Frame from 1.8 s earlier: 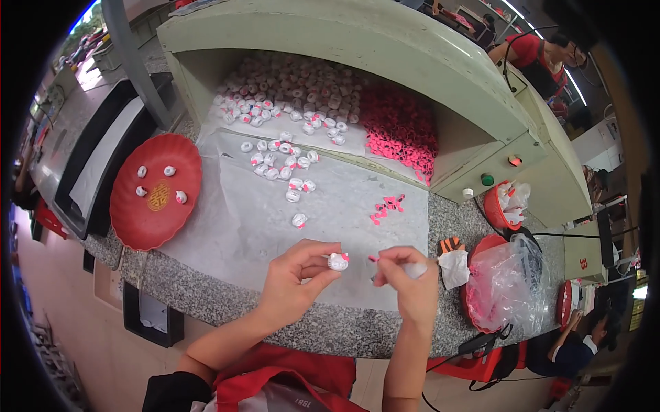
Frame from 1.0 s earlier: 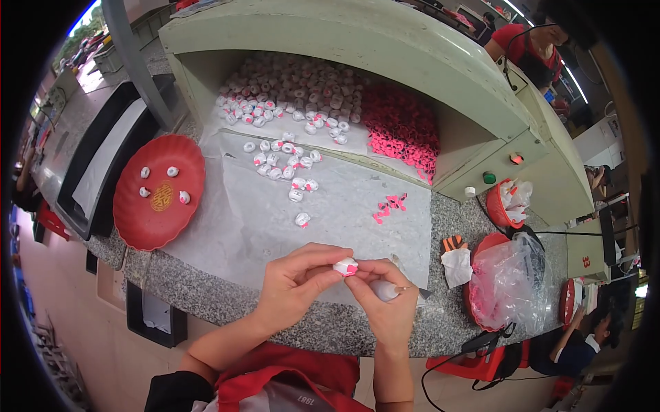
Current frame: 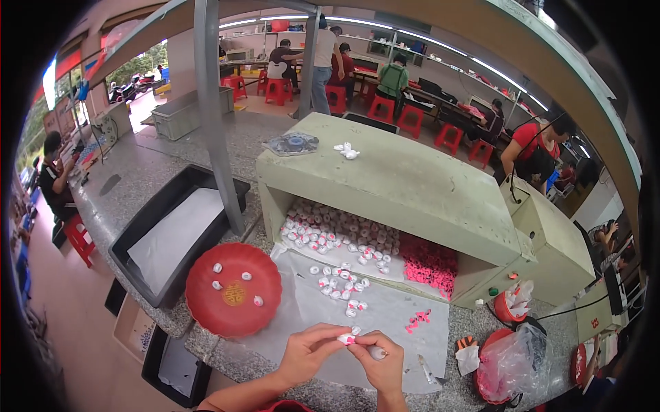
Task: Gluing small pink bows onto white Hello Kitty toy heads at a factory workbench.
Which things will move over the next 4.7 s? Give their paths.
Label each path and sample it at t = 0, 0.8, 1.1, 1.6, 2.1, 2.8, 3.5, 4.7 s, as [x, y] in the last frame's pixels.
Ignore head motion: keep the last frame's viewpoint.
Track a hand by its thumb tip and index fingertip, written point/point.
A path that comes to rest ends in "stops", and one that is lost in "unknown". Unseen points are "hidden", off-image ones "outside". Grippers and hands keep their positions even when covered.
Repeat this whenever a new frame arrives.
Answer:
white Hello Kitty toy head: [346, 339] [434, 362] [416, 370] [307, 340] [317, 338] [223, 311] stops
white Hello Kitty toy head: [351, 312] [351, 312] [351, 312] [351, 312] [351, 312] [349, 309] [385, 328] [385, 333]
small pink toy accessory: [350, 341] [434, 359] [414, 366] hidden hidden hidden hidden hidden
small glue bottle: [377, 352] [456, 373] [440, 376] [337, 345] [345, 342] [389, 354] [431, 364] [418, 372]
left hand: [342, 345]/[349, 331] [429, 371]/[433, 355] [406, 379]/[409, 366] [306, 349]/[302, 334] [314, 348]/[311, 336] [348, 312]/[343, 303] [377, 337]/[385, 318] [375, 343]/[382, 325]
right hand: [350, 346]/[356, 339] [430, 368]/[444, 359] [414, 374]/[423, 364] [312, 341]/[313, 332] [321, 341]/[323, 337] [379, 359]/[392, 345] [431, 366]/[439, 350] [410, 369]/[424, 356]

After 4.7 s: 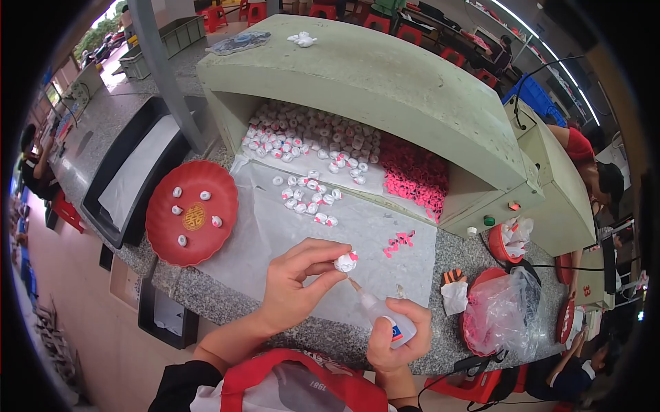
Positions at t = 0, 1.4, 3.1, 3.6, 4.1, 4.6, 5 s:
white Hello Kitty toy head: [346, 262] [347, 263] [356, 267] [362, 268] [366, 269] [364, 267] [360, 264]
small pink toy accessory: hidden hidden [354, 273] [365, 273] [369, 272] [366, 270] [362, 268]
small glue bottle: [388, 320] [398, 326] [396, 290] stops
left hand: [337, 274]/[345, 250] [338, 277]/[344, 245] [347, 277]/[357, 252] [354, 278]/[360, 260] [357, 277]/[365, 260] [356, 273]/[364, 258] [352, 269]/[359, 252]
right hand: [377, 315]/[397, 299] [387, 320]/[404, 304] [364, 279]/[373, 270] stops

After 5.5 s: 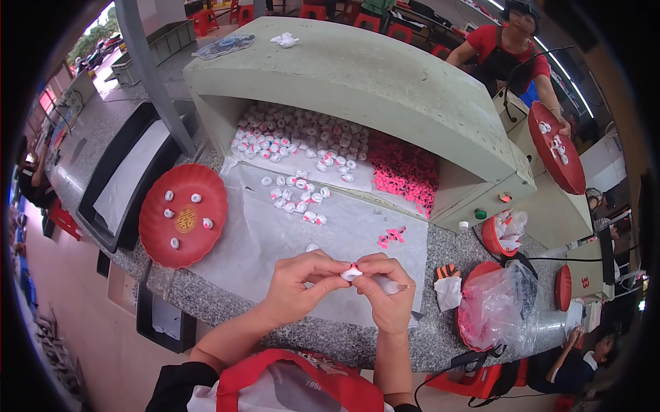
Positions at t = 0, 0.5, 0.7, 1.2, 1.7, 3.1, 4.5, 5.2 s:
white Hello Kitty toy head: [351, 273] [302, 258] [198, 247] [177, 252] [209, 264] [427, 301] [401, 220] [160, 265]
small pink toy accessory: [353, 267] hidden hidden hidden hidden [426, 302] [405, 222] [163, 266]
small glue bottle: [389, 285] [338, 263] [266, 217] [247, 218] [322, 237] [524, 329] [616, 155] [458, 231]
red scalloped plate with gold emblem: [183, 216] [183, 216] [183, 216] [181, 226] [208, 236] [466, 289] [592, 125] [317, 218]
white Hello Kitty toy head: [169, 196] [169, 196] [169, 196] [163, 208] hidden hidden hidden hidden
white Hello Kitty toy head: [169, 213] [169, 213] [169, 213] [164, 227] hidden hidden hidden hidden
white Hello Kitty toy head: [207, 222] [207, 222] [207, 222] [211, 231] [249, 263] hidden hidden hidden
left hand: [339, 285]/[341, 262] [301, 271]/[299, 250] [199, 252]/[192, 238] [181, 260]/[174, 242] [213, 275]/[210, 248] [417, 312]/[442, 294] [389, 211]/[405, 198] [156, 281]/[156, 243]
right hand: [354, 280]/[362, 267] [306, 258]/[310, 250] [249, 217]/[258, 211] [234, 222]/[241, 210] [297, 247]/[303, 218] [523, 315]/[526, 287] [618, 151]/[627, 133] [437, 230]/[445, 204]

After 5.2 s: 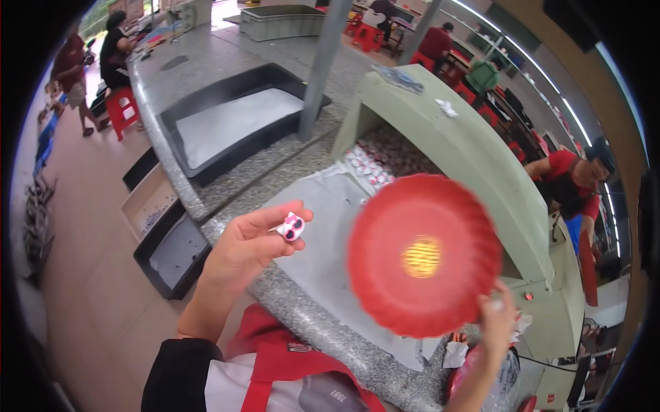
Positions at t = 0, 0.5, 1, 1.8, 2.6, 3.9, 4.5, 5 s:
white Hello Kitty toy head: [291, 227] [328, 261] [387, 287] [394, 294] [399, 321] [457, 361] [462, 360] [468, 360]
small pink toy accessory: [295, 230] [329, 265] [386, 291] [394, 299] hidden hidden hidden hidden
small glue bottle: [497, 305] [360, 262] [413, 311] [408, 314] stops
red scalloped plate with gold emblem: [424, 255] [281, 206] stops
left hand: [280, 238]/[297, 205] [321, 265]/[334, 247] [381, 288]/[392, 276] [387, 298]/[398, 285] [391, 329]/[407, 314] [449, 364]/[458, 354] [454, 363]/[461, 353] [459, 360]/[465, 353]
right hand: [486, 298]/[495, 283] [346, 252]/[355, 245] [398, 294]/[398, 282] [392, 308]/[406, 302] [404, 334]/[417, 326] [452, 368]/[464, 368] [460, 367]/[472, 366] [466, 369]/[477, 368]

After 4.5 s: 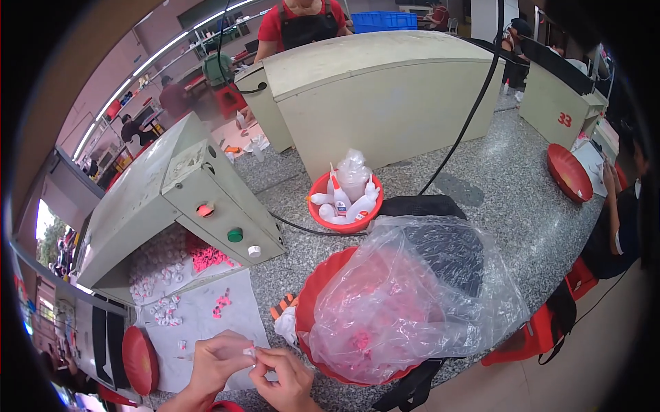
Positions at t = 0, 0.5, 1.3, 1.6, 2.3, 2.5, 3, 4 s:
white Hello Kitty toy head: [250, 353] [250, 349] [202, 343] [162, 360] [122, 364] [128, 355] [136, 350] hidden
left hand: [251, 361]/[248, 345] [248, 356]/[246, 343] [188, 342]/[201, 330] [148, 360]/[161, 348] [116, 361]/[117, 355] [124, 353]/[124, 348] [131, 346]/[133, 345] [121, 348]/[122, 349]
right hand: [261, 359]/[263, 350] [263, 359]/[266, 348] [280, 355]/[289, 350] [298, 333]/[294, 330] [109, 142]/[115, 150] [125, 107]/[134, 111] [182, 109]/[187, 110] [206, 148]/[210, 153]

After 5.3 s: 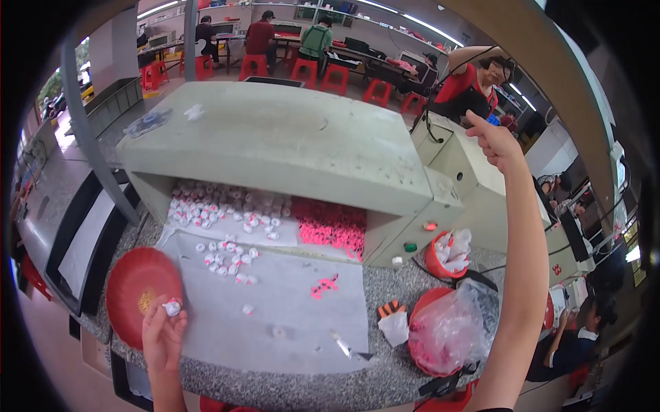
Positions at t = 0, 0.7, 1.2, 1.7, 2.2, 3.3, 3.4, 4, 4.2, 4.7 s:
white Hello Kitty toy head: [172, 308] hidden hidden [188, 273] [192, 383] [226, 303] stops
left hand: [158, 307]/[163, 294] [172, 231]/[177, 232] [180, 249]/[184, 248] [177, 279]/[179, 266] [186, 387]/[187, 368] [228, 308]/[228, 293] [224, 307]/[224, 292] stops
right hand: [467, 116]/[468, 134] [364, 99]/[361, 102] [358, 101]/[353, 103] [437, 61]/[428, 60] [374, 340]/[373, 329] [332, 201]/[338, 196] [330, 199]/[337, 195] [405, 263]/[409, 267] [401, 261]/[407, 266] [337, 199]/[344, 196]

